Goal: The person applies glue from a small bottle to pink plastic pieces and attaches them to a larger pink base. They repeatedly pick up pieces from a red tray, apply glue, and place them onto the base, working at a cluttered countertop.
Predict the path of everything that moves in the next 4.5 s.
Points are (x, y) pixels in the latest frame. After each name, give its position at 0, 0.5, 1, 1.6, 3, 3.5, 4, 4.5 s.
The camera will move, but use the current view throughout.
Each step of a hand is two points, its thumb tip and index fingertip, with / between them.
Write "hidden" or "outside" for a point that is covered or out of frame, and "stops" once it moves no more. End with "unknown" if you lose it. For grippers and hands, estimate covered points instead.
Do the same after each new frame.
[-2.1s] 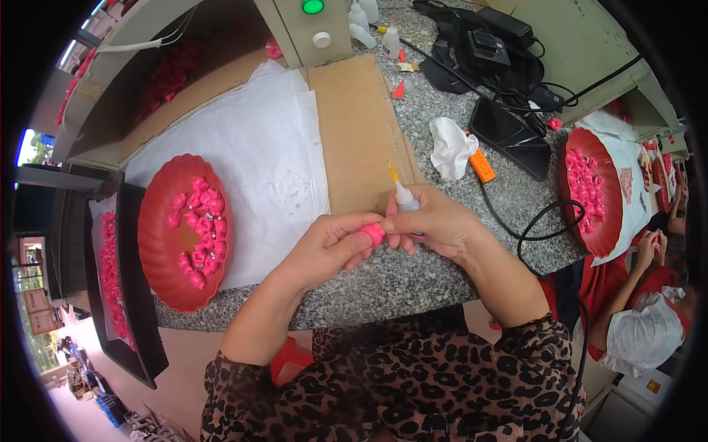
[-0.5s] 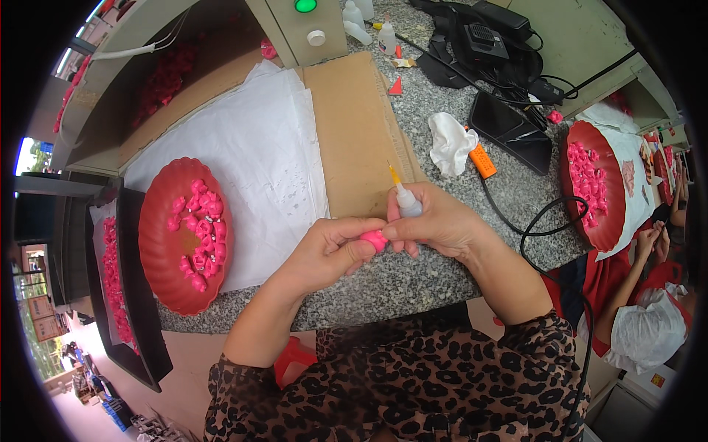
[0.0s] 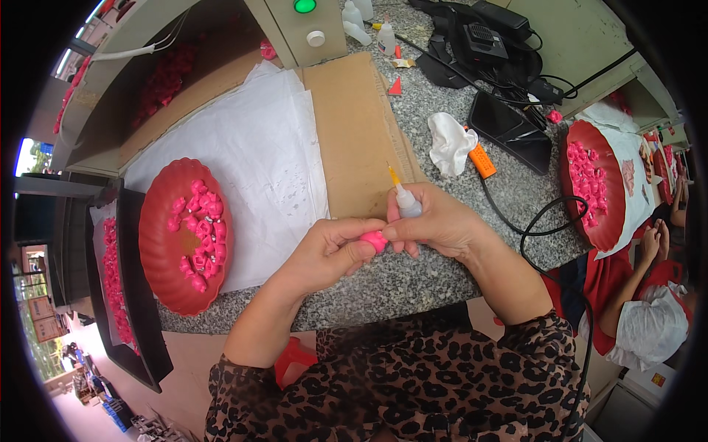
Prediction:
pink plastic figurine: (374, 241) (374, 241) (375, 239) (371, 231) (368, 228) (366, 215) (366, 216) (369, 221)
right hand: (385, 232)/(393, 226) (385, 232)/(393, 226) (386, 230)/(394, 224) (384, 218)/(389, 217) (382, 214)/(388, 214) (383, 208)/(387, 213) stops

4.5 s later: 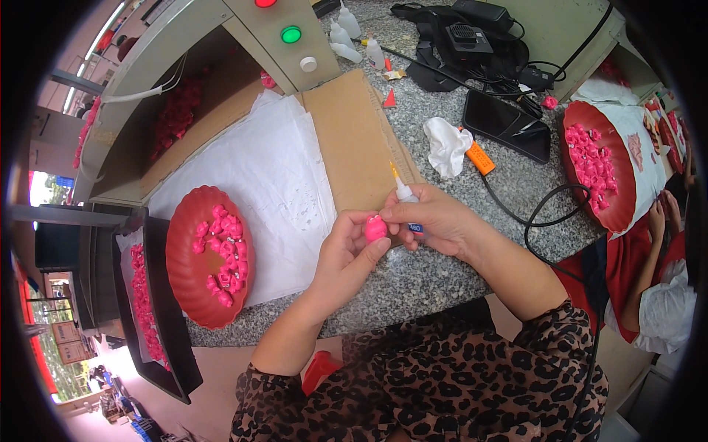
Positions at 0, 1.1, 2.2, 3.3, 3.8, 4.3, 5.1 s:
small glue bottle with yellow nozzle: (406, 196) (405, 203) (406, 206) (426, 200) (426, 198) (428, 198) (432, 192)
pink plastic figurine: (375, 229) (375, 237) (382, 240) (294, 272) (286, 277) (199, 251) (189, 276)
left hand: (386, 241)/(381, 220) (387, 249)/(390, 230) (388, 250)/(390, 232) (306, 274)/(269, 274) (299, 285)/(268, 277) (198, 254)/(193, 249) (277, 73)/(270, 84)
right hand: (385, 214)/(391, 217) (385, 225)/(393, 226) (389, 232)/(398, 227) (405, 185)/(411, 187) (405, 185)/(411, 186) (405, 184)/(412, 188) (417, 192)/(422, 192)

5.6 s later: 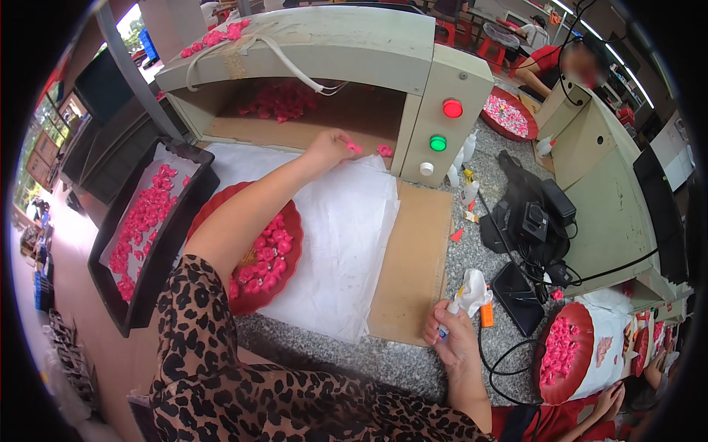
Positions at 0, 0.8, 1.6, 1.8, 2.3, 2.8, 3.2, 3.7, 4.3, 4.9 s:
small glue bottle with yellow nozzle: (448, 318) (463, 306) (458, 312) (460, 312) (459, 308) (447, 324) (451, 330) (438, 331) (433, 332) (446, 316)
pink plastic figurine: (353, 147) (446, 310) (446, 323) (448, 324) (439, 312) (425, 315) (428, 325) (415, 330) (410, 329) (401, 313)
pile of pink plastic pieces: (282, 101) (268, 102) (334, 103) (348, 106) (346, 108) (331, 110) stops
left hand: (356, 150)/(352, 148) (313, 110)/(310, 109) (376, 112)/(380, 101) (362, 95)/(366, 88) (327, 99)/(328, 91) (397, 313)/(407, 298) (411, 316)/(426, 312) (405, 330)/(413, 309) (402, 337)/(411, 309) (399, 324)/(406, 299)
right hand: (440, 311)/(439, 313) (457, 308)/(447, 300) (456, 314)/(446, 310) (460, 314)/(448, 310) (449, 310)/(441, 302) (418, 322)/(429, 305) (423, 327)/(431, 310) (414, 334)/(414, 315) (413, 336)/(410, 320) (451, 315)/(443, 301)

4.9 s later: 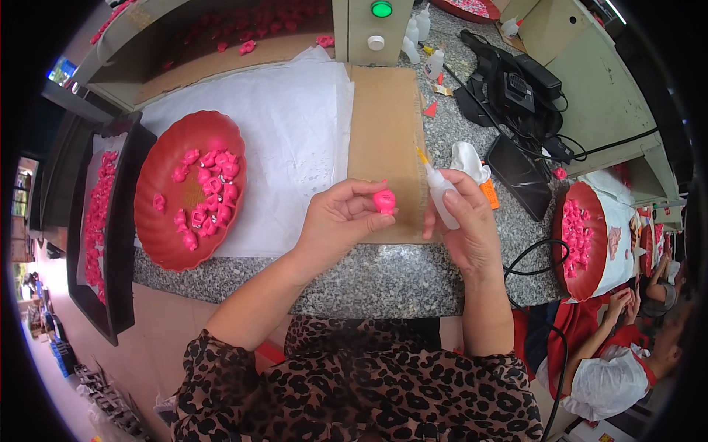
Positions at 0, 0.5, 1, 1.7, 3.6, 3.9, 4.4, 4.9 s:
small glue bottle with yellow nozzle: (442, 197) (459, 194) (451, 206) (447, 209) (446, 218) (444, 218) (447, 218) (454, 214)
right hand: (449, 193)/(433, 179) (459, 194)/(461, 175) (449, 209)/(453, 189) (438, 213)/(449, 194) (428, 222)/(449, 203) (428, 224)/(448, 203) (431, 223)/(449, 202) (440, 216)/(454, 198)

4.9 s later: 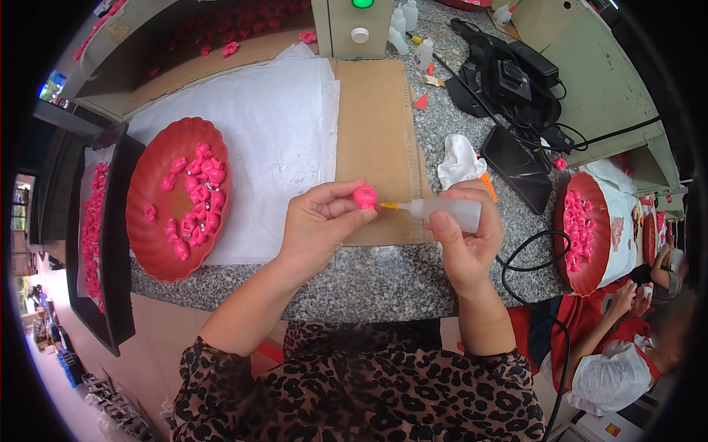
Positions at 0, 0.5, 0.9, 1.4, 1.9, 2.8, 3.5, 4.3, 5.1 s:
small glue bottle with yellow nozzle: (447, 213) (443, 215) (444, 215) (438, 225) (452, 196) (427, 197) (448, 185) (452, 208) (425, 213)
pink plastic figurine: (365, 198) (366, 199) (365, 196) (365, 198) (363, 200) (362, 199) (377, 206) stops
crumpled white tissue: (460, 160) (460, 160) (460, 160) (460, 160) (460, 160) (460, 160) (462, 155) (403, 201) (394, 205)
left hand: (367, 214)/(366, 182) (367, 216)/(368, 185) (366, 210)/(368, 184) (362, 209)/(367, 187) (355, 204)/(368, 190) (345, 184)/(375, 200) (372, 211)/(379, 190) (368, 212)/(379, 191) (375, 220)/(381, 194)
right hand: (432, 217)/(447, 197) (426, 219)/(443, 200) (430, 217)/(447, 199) (424, 225)/(443, 203) (459, 191)/(448, 182) (439, 188)/(427, 178) (440, 187)/(450, 177) (413, 216)/(407, 209) (389, 216)/(392, 214)

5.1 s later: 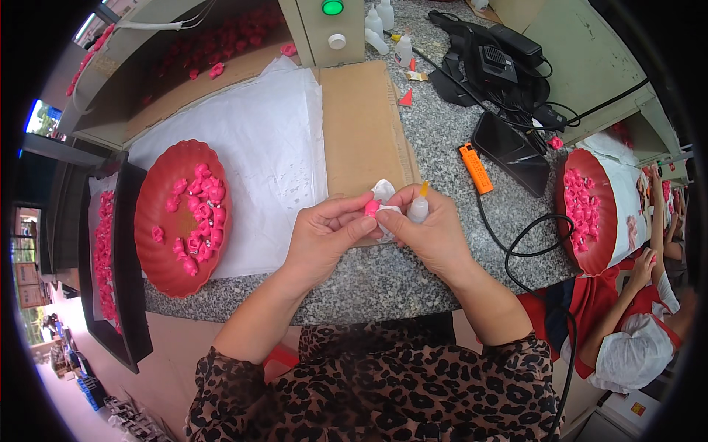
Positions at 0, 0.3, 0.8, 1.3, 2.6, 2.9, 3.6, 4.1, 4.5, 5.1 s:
small glue bottle with yellow nozzle: (418, 208) (428, 204) (444, 196) (445, 189) (410, 240) (430, 219) (434, 213) (422, 233) (434, 219) (429, 224)
pink plastic figurine: (372, 208) (369, 206) (361, 200) stops
crumpled white tissue: (385, 203) (389, 209) (415, 190) stops
left hand: (370, 220)/(374, 194) (360, 214)/(367, 190) (350, 209)/(357, 185) (349, 209)/(354, 184) (353, 210)/(353, 183) (348, 209)/(351, 184) (356, 216)/(358, 185) (357, 216)/(358, 187) (352, 209)/(353, 184) (352, 211)/(356, 187)
right hand: (382, 214)/(386, 212) (393, 216)/(403, 207) (449, 184)/(434, 170) (441, 191)/(443, 167) (391, 252)/(413, 224) (414, 227)/(436, 199) (420, 220)/(437, 196) (404, 241)/(424, 215) (416, 225)/(438, 200) (408, 233)/(429, 207)

